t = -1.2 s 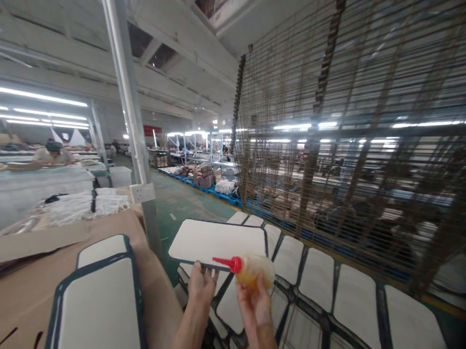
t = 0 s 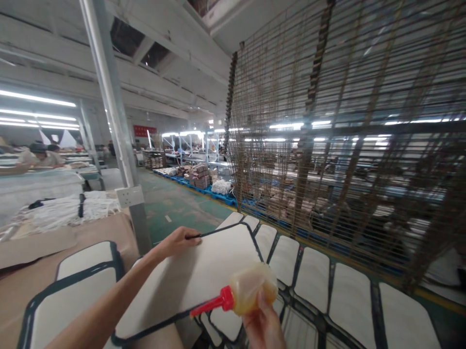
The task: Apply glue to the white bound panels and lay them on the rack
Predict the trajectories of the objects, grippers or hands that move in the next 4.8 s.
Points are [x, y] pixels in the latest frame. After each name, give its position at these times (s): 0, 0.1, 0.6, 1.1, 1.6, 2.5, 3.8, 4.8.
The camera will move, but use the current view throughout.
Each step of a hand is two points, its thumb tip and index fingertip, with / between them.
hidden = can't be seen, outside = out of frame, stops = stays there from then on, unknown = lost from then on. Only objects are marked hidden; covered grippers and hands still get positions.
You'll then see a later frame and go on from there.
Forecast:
glue bottle with red nozzle: [249, 290] [266, 297] [298, 251] [297, 261] [298, 271] [292, 272] [271, 280] [252, 302]
white panel with dark binding: hidden hidden [152, 295] [150, 301] [146, 302] [158, 308] [176, 304] [181, 287]
right hand: [265, 292]/[260, 282] [279, 292]/[273, 283] [304, 256]/[304, 236] [303, 269]/[301, 247] [305, 281]/[303, 246] [294, 276]/[304, 257] [271, 285]/[282, 263] [252, 313]/[265, 278]

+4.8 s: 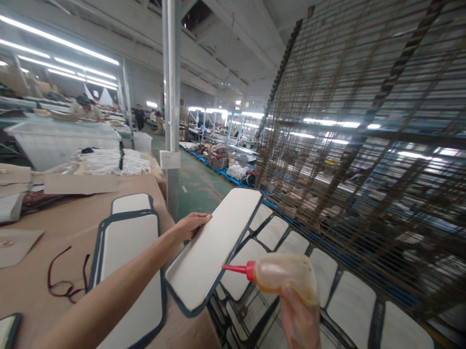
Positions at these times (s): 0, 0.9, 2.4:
glue bottle with red nozzle: [282, 273] [293, 242] [287, 234]
right hand: [285, 281]/[294, 258] [295, 247]/[302, 234] [288, 234]/[299, 227]

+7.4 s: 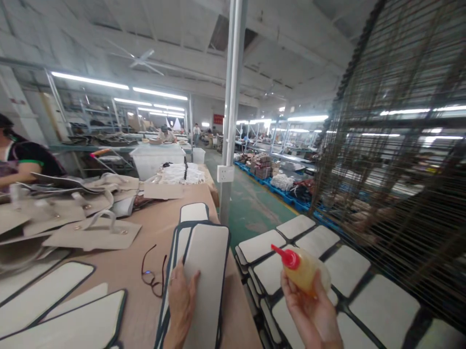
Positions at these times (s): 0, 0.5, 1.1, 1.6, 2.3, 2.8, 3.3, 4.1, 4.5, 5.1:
glue bottle with red nozzle: [304, 270] [351, 275] [430, 311] [436, 332] outside outside [447, 345] outside outside outside
white panel with dark binding: [203, 283] [204, 304] outside outside outside outside outside [202, 347] [200, 333] [210, 313]
left hand: [194, 270]/[181, 259] [205, 265]/[205, 255] outside outside [260, 339]/[267, 345] unknown
right hand: [312, 268]/[304, 264] [369, 269]/[352, 257] [465, 330]/[428, 275] outside/[428, 287] outside outside/[462, 299] outside/[434, 305] outside/[428, 331] outside/[434, 321] outside/[463, 330]

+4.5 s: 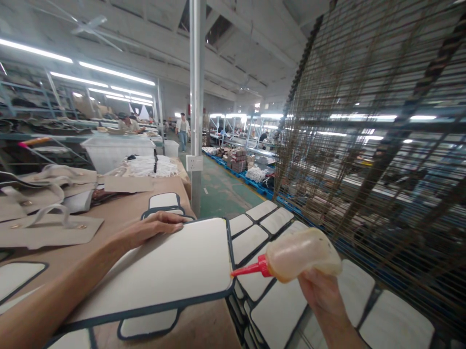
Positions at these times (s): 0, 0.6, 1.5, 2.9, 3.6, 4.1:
glue bottle with red nozzle: [300, 255] [298, 248] [295, 221] [271, 236] [269, 248] [274, 258]
white panel with dark binding: [162, 271] [172, 264] [194, 261] [179, 269] [183, 268] [194, 253]
left hand: [185, 227]/[195, 226] [187, 224]/[191, 221] [189, 228]/[186, 234] [186, 226]/[182, 233] [195, 218]/[190, 222] [199, 212]/[196, 216]
right hand: [304, 263]/[303, 235] [299, 251]/[312, 235] [296, 224]/[305, 217] [273, 240]/[277, 228] [272, 253]/[275, 236] [277, 261]/[278, 247]

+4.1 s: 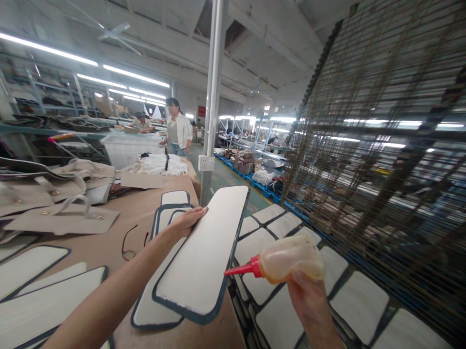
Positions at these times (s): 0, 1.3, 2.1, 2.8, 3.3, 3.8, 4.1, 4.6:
glue bottle with red nozzle: [289, 261] hidden [313, 219] [310, 246] [263, 251] [277, 244] [272, 247] [273, 267]
white panel with dark binding: [206, 250] [219, 220] [223, 245] [210, 209] [233, 219] [244, 214] [248, 221] [228, 233]
left hand: [212, 211]/[209, 214] [200, 206]/[202, 207] [219, 208]/[213, 213] [185, 203]/[189, 205] [210, 216]/[211, 216] [215, 239]/[221, 234] [224, 232]/[227, 225] [243, 218]/[247, 210]

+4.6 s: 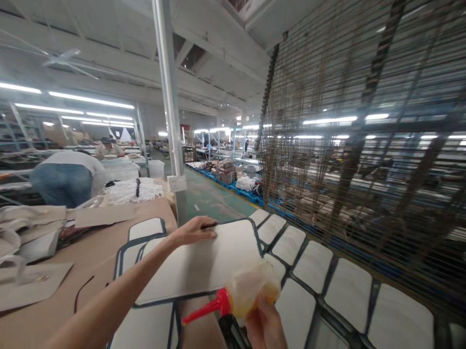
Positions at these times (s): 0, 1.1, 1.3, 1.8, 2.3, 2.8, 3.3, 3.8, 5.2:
glue bottle with red nozzle: [251, 290] [302, 250] [302, 254] [302, 263] [299, 270] [300, 275] [304, 275] [307, 274] [288, 273]
white panel with dark binding: [200, 262] [166, 306] [166, 307] [166, 304] [163, 300] [160, 295] [159, 294] [167, 307] [182, 303]
left hand: [215, 239]/[219, 229] [191, 267]/[200, 267] [192, 265]/[203, 269] [190, 261]/[206, 261] [184, 260]/[200, 260] [181, 258]/[195, 260] [182, 254]/[195, 254] [188, 258]/[202, 254] [196, 254]/[202, 258]
right hand: [260, 293]/[254, 279] [307, 255]/[308, 234] [307, 261]/[307, 233] [308, 271]/[303, 238] [303, 280]/[299, 243] [302, 286]/[298, 247] [304, 284]/[309, 250] [306, 279]/[316, 257] [290, 277]/[296, 255]

